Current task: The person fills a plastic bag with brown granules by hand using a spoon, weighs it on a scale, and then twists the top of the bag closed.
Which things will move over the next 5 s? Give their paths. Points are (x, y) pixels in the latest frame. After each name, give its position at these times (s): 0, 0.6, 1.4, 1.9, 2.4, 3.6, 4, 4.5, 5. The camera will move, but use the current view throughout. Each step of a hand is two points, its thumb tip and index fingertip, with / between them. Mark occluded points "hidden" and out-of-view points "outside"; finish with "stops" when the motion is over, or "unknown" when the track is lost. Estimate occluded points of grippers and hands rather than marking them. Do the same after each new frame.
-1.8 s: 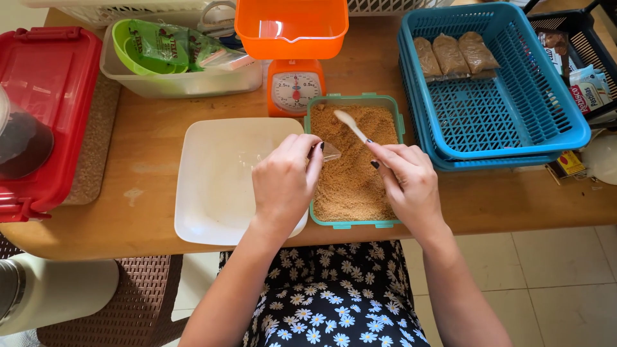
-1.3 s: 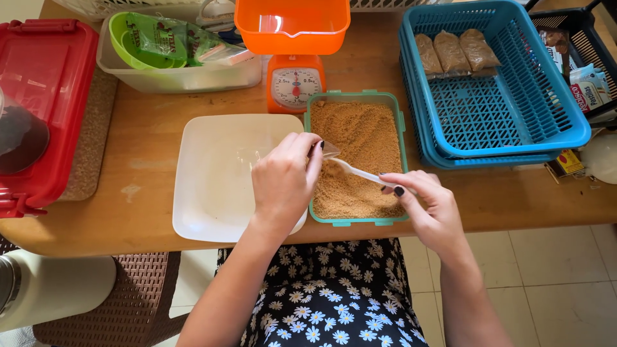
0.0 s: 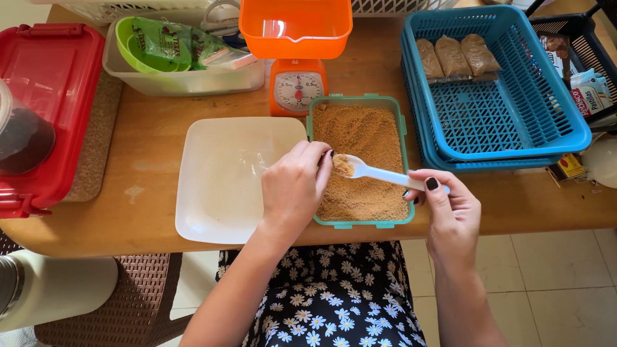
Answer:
white plastic spoon: (388, 176) (376, 174) (390, 143) (366, 157) (384, 187) (382, 175) (363, 172) (375, 166) (392, 195)
left hand: (329, 156)/(327, 154) (331, 157)/(330, 155) (321, 147)/(321, 145) (322, 148)/(321, 146) (324, 151)/(322, 149) (331, 157)/(330, 154) (334, 157)/(334, 155) (318, 147)/(317, 144) (319, 148)/(319, 147)
right hand: (431, 182)/(412, 173) (403, 183)/(388, 173) (420, 163)/(402, 151) (396, 175)/(380, 165) (423, 187)/(405, 182) (421, 178)/(400, 170) (385, 180)/(369, 165) (414, 192)/(393, 178) (432, 209)/(411, 202)

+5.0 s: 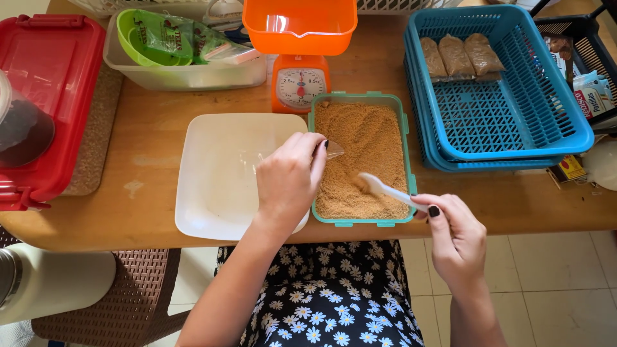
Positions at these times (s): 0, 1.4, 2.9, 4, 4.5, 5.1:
white plastic spoon: (395, 194) (389, 169) (395, 166) (390, 175) stops
clear plastic bag: (332, 152) hidden (285, 104) outside outside outside
left hand: (322, 145)/(322, 144) (330, 155)/(331, 151) (258, 51)/(264, 66) outside outside outside
right hand: (435, 208)/(414, 201) (433, 174)/(414, 163) (409, 201)/(399, 183) (402, 209)/(399, 190) stops

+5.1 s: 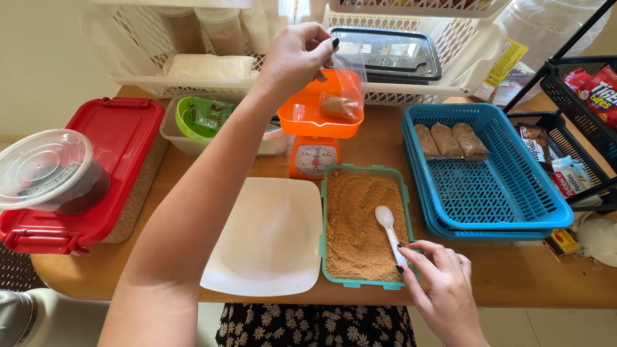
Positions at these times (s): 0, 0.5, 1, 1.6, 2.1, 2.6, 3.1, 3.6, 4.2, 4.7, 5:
clear plastic bag: (346, 83) (340, 84) (336, 75) (321, 56) (346, 90) (341, 111) stops
left hand: (333, 42)/(333, 52) (336, 36)/(333, 48) (343, 18)/(344, 35) outside/(327, 22) (342, 61)/(340, 60) (287, 144)/(283, 155) (289, 212)/(295, 187) (321, 222)/(323, 212) (327, 242)/(332, 226) stops
right hand: (406, 269)/(400, 252) (406, 269)/(402, 251) (405, 268)/(401, 250) (408, 268)/(404, 252) (405, 269)/(401, 252) (403, 264)/(398, 249) (398, 271)/(409, 249) (403, 294)/(401, 259) (406, 269)/(415, 270) (403, 248)/(399, 252) (401, 254)/(396, 253)

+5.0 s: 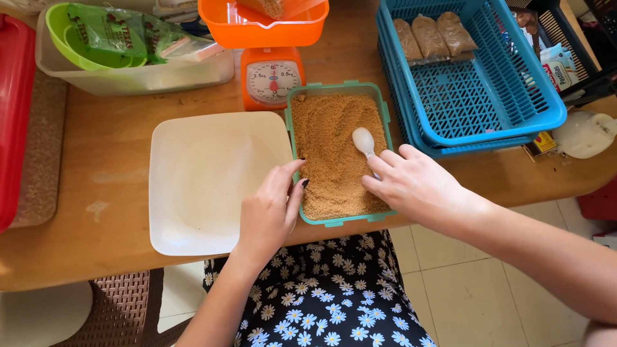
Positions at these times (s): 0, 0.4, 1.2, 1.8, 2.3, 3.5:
white plastic spoon: (370, 157) (373, 146) (383, 161) (385, 173) (397, 171) outside
clear plastic bag: (278, 7) (278, 7) (278, 7) (278, 7) (278, 7) outside
left hand: (302, 183)/(306, 162) (302, 183)/(305, 162) (302, 181)/(305, 160) (303, 182)/(304, 161) (298, 174)/(299, 152) outside
right hand: (384, 182)/(380, 181) (386, 183)/(381, 184) (383, 183)/(389, 165) (403, 173)/(401, 168) (429, 168)/(427, 163) outside

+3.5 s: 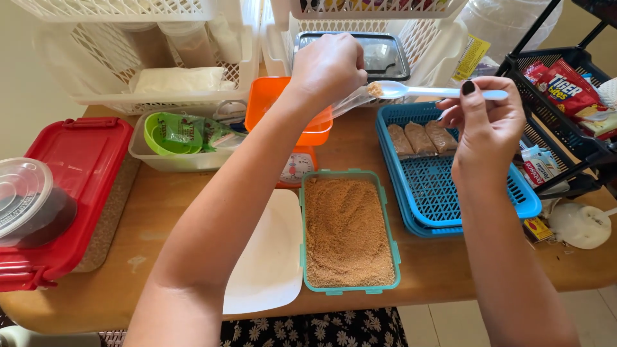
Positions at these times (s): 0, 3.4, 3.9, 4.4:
white plastic spoon: (434, 92) (372, 223) stops
clear plastic bag: (349, 101) (289, 106) hidden hidden
left hand: (349, 75)/(355, 80) (332, 67)/(331, 68) unknown
right hand: (469, 85)/(473, 86) (388, 235)/(384, 225) stops

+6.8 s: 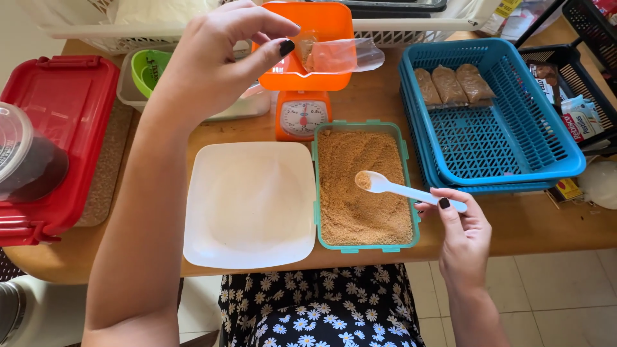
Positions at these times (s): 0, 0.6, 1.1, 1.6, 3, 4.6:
white plastic spoon: (410, 192) (410, 199) (428, 202) (430, 197) (453, 69) (404, 189)
clear plastic bag: (337, 55) (337, 55) (337, 55) (337, 55) (364, 60) hidden
left hand: (280, 44)/(295, 37) (282, 49)/(300, 42) (284, 52)/(303, 46) (295, 43)/(302, 53) (355, 35)/(351, 44) unknown
right hand: (442, 200)/(433, 192) (439, 206)/(430, 198) (461, 210)/(454, 203) (470, 205)/(461, 196) (496, 60)/(492, 63) (427, 199)/(420, 185)

